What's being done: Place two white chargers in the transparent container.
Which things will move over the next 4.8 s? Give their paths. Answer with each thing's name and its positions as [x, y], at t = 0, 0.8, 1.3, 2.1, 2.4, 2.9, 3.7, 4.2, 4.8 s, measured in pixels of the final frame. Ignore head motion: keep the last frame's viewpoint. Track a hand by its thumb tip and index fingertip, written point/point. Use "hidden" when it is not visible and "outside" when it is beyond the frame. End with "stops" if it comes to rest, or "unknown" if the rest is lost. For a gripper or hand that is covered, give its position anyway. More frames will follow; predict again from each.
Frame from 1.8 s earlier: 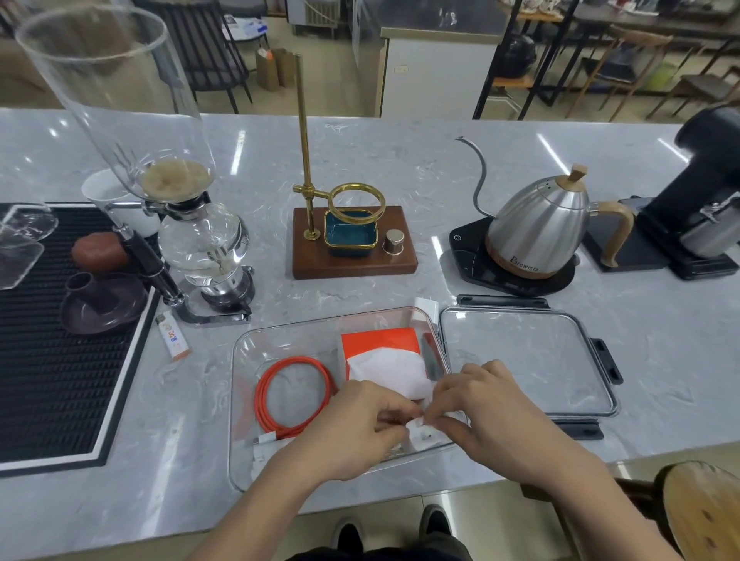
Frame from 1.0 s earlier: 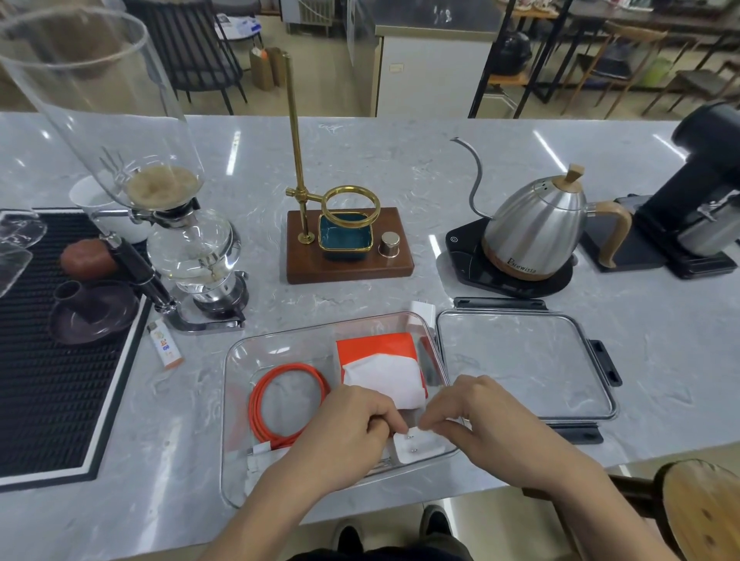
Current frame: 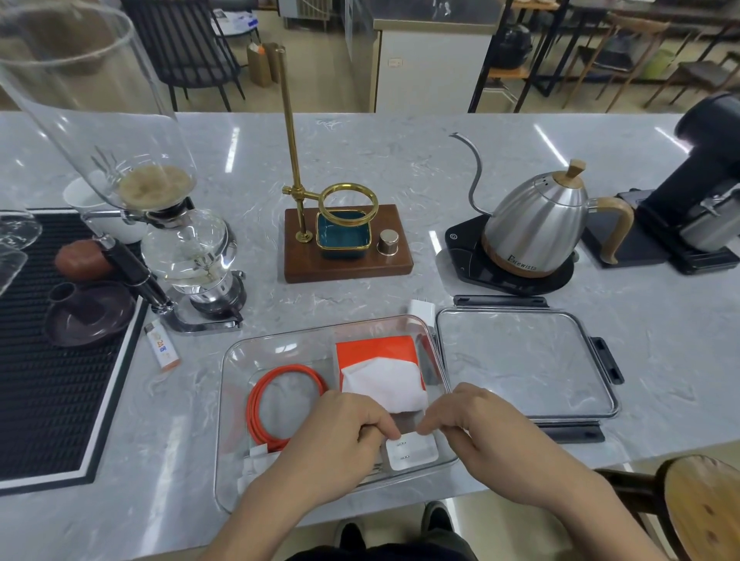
white charger: [421, 312] [421, 312] [421, 312] [421, 312] [424, 311] [423, 310] [430, 280] [424, 297] [408, 361]
left hand: [368, 425]/[403, 434] [357, 409]/[394, 426] [366, 346]/[393, 345] [414, 290]/[421, 276] [409, 317]/[416, 296] [413, 320]/[421, 304] [419, 294]/[425, 278] [411, 318]/[420, 279] [389, 380]/[399, 337]
right hand: [451, 426]/[413, 430] [454, 401]/[433, 407] [478, 364]/[473, 364] [449, 319]/[442, 301] [424, 325]/[424, 299] [416, 328]/[421, 314] [420, 298]/[426, 275] [418, 324]/[425, 280] [418, 354]/[415, 336]

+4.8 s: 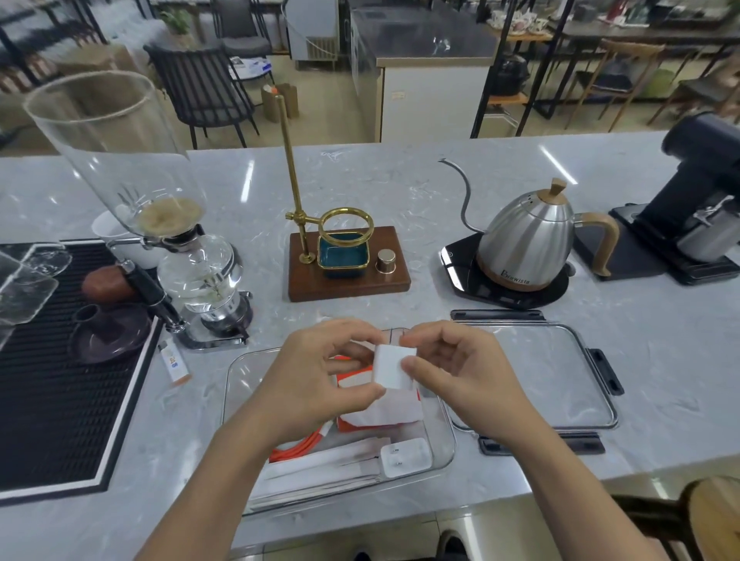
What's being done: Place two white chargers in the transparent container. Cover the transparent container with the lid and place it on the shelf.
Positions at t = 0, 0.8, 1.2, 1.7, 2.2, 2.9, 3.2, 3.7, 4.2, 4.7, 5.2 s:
white charger: [394, 367] [392, 415] [397, 420] [401, 421] [405, 424] stops
left hand: [378, 386]/[387, 345] [383, 414]/[384, 401] [386, 421]/[388, 412] [396, 429]/[399, 412] [402, 436]/[407, 417] [396, 428]/[401, 427] [391, 425]/[400, 431] [372, 394]/[370, 405] [392, 392]/[383, 403] [510, 414]/[500, 404] [583, 478]/[554, 394]
right hand: [405, 362]/[402, 345] [405, 403]/[394, 396] [407, 410]/[392, 408] [418, 412]/[395, 415] [425, 412]/[407, 418] [434, 412]/[410, 422] [427, 412]/[410, 417] [428, 389]/[420, 398] [448, 392]/[440, 395] [532, 422]/[530, 401] [588, 473]/[586, 384]

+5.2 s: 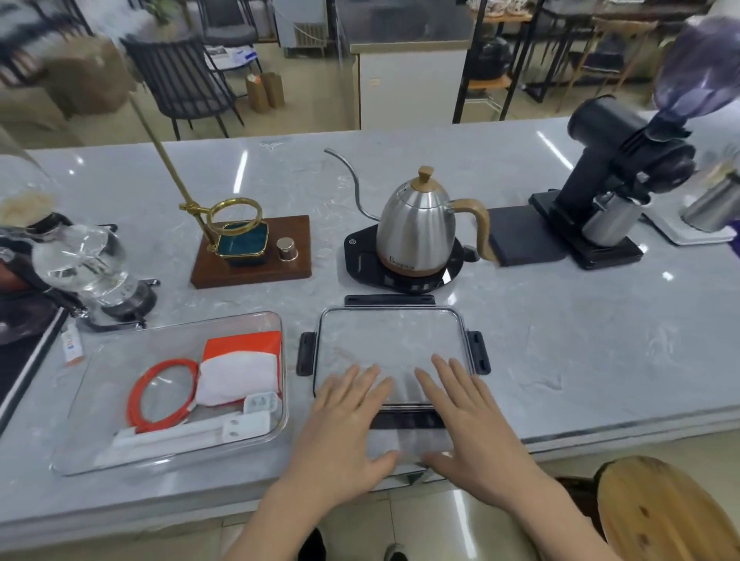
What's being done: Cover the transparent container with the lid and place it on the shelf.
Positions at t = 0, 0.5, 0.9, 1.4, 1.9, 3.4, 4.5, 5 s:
clear lid with black latches: [393, 355] [393, 354] [392, 357] [398, 383] [404, 397] [362, 386] [194, 375] [198, 375]
left hand: [403, 447]/[396, 371] [427, 460]/[394, 369] [426, 465]/[390, 386] [405, 486]/[399, 420] [374, 503]/[404, 429] [235, 443]/[246, 446] [19, 417]/[18, 381] [53, 390]/[55, 356]
right hand: [415, 443]/[419, 361] [416, 466]/[417, 374] [414, 474]/[418, 389] [436, 459]/[426, 413] [472, 460]/[440, 426] [465, 334]/[493, 262] [281, 352]/[278, 313] [271, 347]/[272, 316]

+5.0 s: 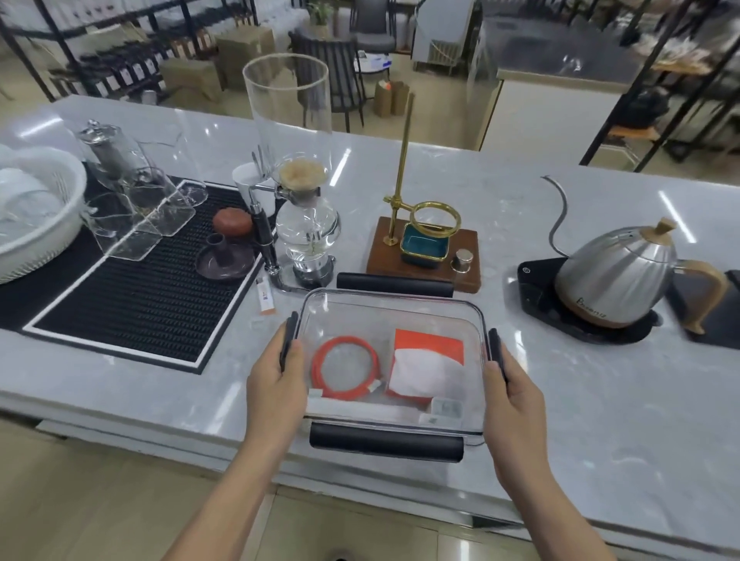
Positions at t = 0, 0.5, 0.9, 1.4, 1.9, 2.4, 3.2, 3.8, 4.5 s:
left hand: [297, 340]/[299, 310] [301, 345]/[319, 336] [305, 341]/[312, 341] [316, 338]/[281, 294] [314, 339]/[300, 303] [314, 340]/[294, 306] [316, 339]/[304, 326] [315, 338]/[303, 326] [349, 452]/[358, 358]
right hand: [493, 362]/[491, 331] [487, 370]/[483, 342] [488, 376]/[477, 364] [485, 378]/[548, 348] [483, 376]/[510, 346] [474, 373]/[499, 356] [474, 375]/[491, 369] [474, 375]/[488, 369] [418, 471]/[450, 359]

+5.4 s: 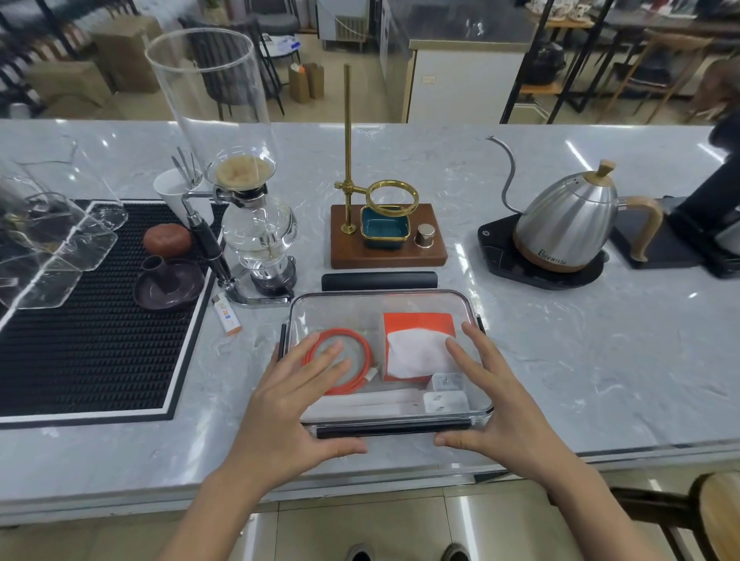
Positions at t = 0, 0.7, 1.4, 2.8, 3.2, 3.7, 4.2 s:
left hand: [369, 444]/[350, 355] [377, 360]/[364, 301] [392, 313]/[371, 277] [355, 349]/[351, 346] [353, 392]/[338, 343] [342, 403]/[289, 345] [348, 409]/[315, 356]
right hand: [430, 438]/[443, 336] [407, 344]/[419, 293] [393, 317]/[404, 276] [432, 341]/[446, 335] [438, 386]/[444, 346] [448, 387]/[475, 337] [457, 394]/[459, 346]

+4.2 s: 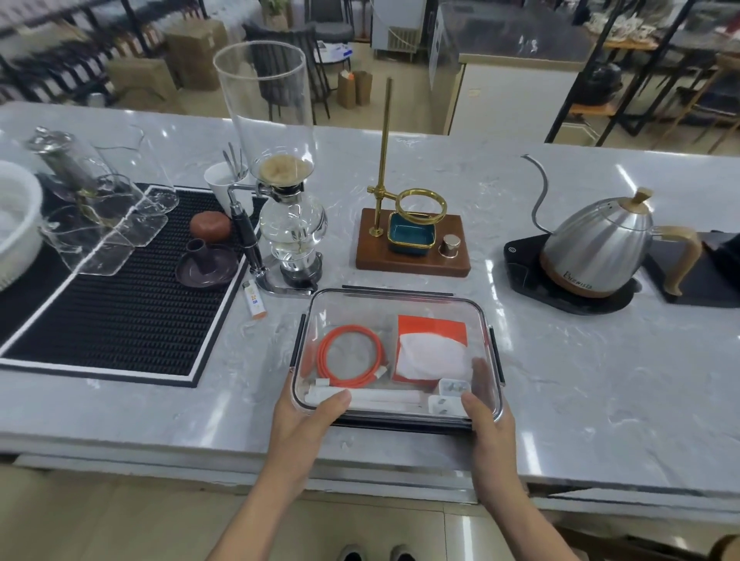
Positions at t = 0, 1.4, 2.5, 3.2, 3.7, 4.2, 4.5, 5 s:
white charger: [446, 406] outside outside hidden hidden hidden hidden hidden
white charger: [453, 387] outside outside hidden hidden hidden hidden hidden
clear lid with black latches: [397, 352] outside outside hidden hidden hidden hidden hidden
transparent container: [397, 359] outside outside hidden hidden hidden hidden hidden
left hand: [354, 399]/[329, 347] outside unknown
right hand: [461, 401]/[470, 357] outside outside unknown

